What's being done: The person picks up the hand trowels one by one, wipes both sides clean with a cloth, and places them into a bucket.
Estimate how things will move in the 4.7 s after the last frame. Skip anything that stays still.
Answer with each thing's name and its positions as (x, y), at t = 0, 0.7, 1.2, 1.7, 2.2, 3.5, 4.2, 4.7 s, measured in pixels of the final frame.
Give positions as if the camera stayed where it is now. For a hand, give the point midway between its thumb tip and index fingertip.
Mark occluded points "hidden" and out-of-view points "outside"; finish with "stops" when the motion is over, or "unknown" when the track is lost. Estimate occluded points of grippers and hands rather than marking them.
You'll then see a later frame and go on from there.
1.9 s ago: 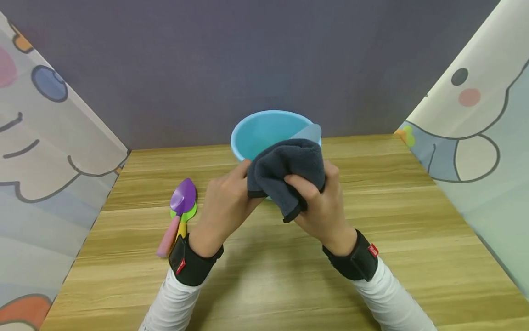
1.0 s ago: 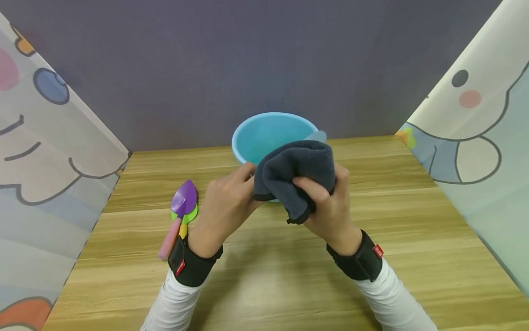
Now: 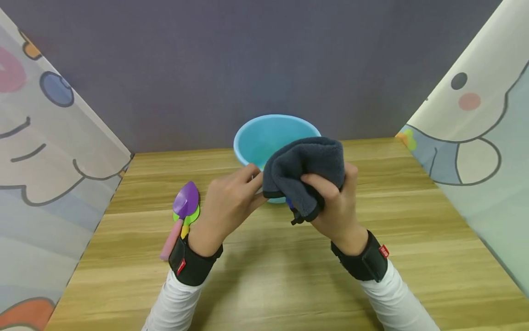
dark grey cloth: (303, 170) (325, 156) (342, 141) (345, 138) (349, 136) (357, 134) (334, 145) (290, 160)
light blue trowel: (278, 170) (275, 175) (276, 174) (276, 172) (276, 170) (264, 154) (265, 158) (264, 153)
left hand: (267, 186) (265, 184) (262, 182) (261, 180) (262, 179) (253, 168) (252, 169) (250, 161)
right hand: (300, 185) (322, 168) (339, 149) (342, 141) (347, 137) (354, 136) (330, 156) (288, 174)

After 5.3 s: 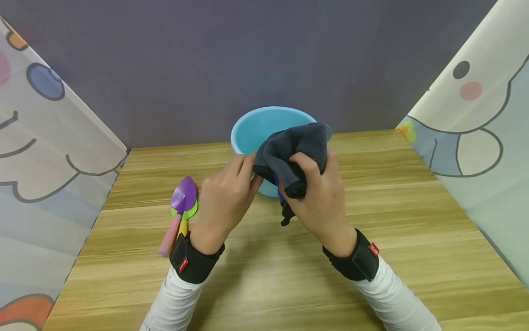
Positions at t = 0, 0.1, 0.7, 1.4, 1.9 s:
dark grey cloth: (292, 154) (292, 154) (295, 153) (304, 151) (310, 148)
right hand: (289, 167) (289, 166) (292, 164) (304, 156) (310, 151)

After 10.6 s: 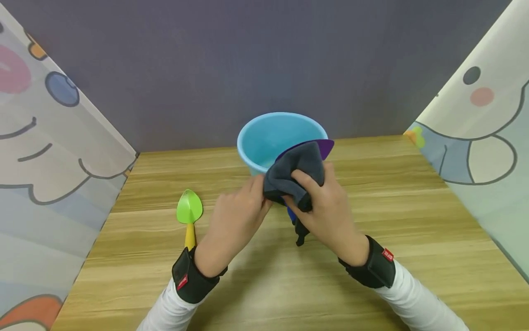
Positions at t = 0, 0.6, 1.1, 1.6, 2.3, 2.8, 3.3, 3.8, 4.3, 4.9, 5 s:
dark grey cloth: (294, 172) (305, 168) (314, 163) (323, 160) (341, 154) (347, 150) stops
left hand: (263, 194) (272, 188) (277, 187) (279, 188) (277, 188) (271, 192) (274, 188) (269, 188) (270, 189) (263, 185) (260, 185)
right hand: (289, 187) (302, 178) (312, 171) (322, 165) (341, 155) (345, 151) (345, 151) (345, 152) stops

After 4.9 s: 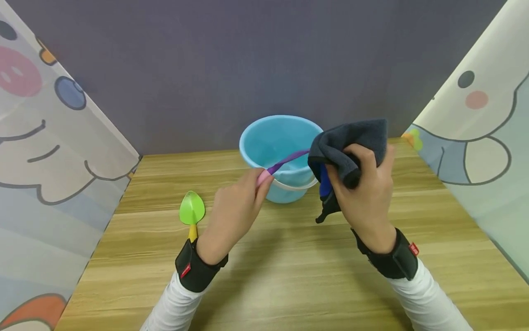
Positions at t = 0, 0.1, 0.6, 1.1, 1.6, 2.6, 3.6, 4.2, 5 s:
dark grey cloth: (345, 152) (346, 152) (358, 153) (312, 171) (303, 173) (304, 172) (310, 170) (312, 170) (318, 169)
purple trowel with pink handle: (275, 167) (273, 167) (270, 166) (274, 166) (279, 168) (285, 173) (288, 176) (288, 178) (288, 182)
left hand: (266, 184) (263, 183) (262, 177) (265, 174) (268, 180) (270, 185) (275, 186) (277, 186) (279, 188)
right hand: (344, 154) (344, 154) (351, 157) (307, 182) (300, 184) (300, 184) (306, 179) (309, 179) (315, 176)

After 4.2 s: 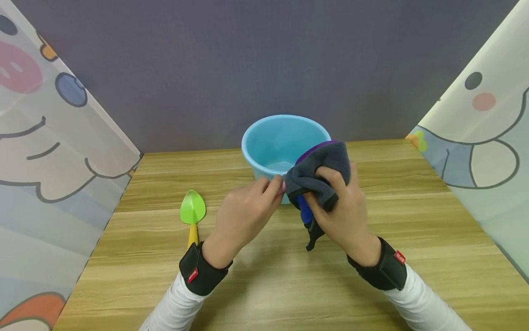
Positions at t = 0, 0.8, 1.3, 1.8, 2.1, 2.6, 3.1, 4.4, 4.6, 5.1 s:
dark grey cloth: (317, 172) (323, 171) (328, 168) (336, 164) (343, 161) (357, 151) (362, 148) (377, 144) (368, 152) (318, 170)
purple trowel with pink handle: (292, 179) (292, 184) (293, 185) (294, 186) (295, 185) (293, 183) (291, 183) (279, 163) (278, 163) (284, 169)
left hand: (280, 188) (282, 189) (284, 190) (284, 191) (284, 191) (282, 188) (281, 186) (268, 171) (271, 171) (278, 178)
right hand: (314, 181) (320, 178) (324, 175) (333, 168) (339, 161) (353, 149) (358, 145) (376, 141) (365, 151) (314, 177)

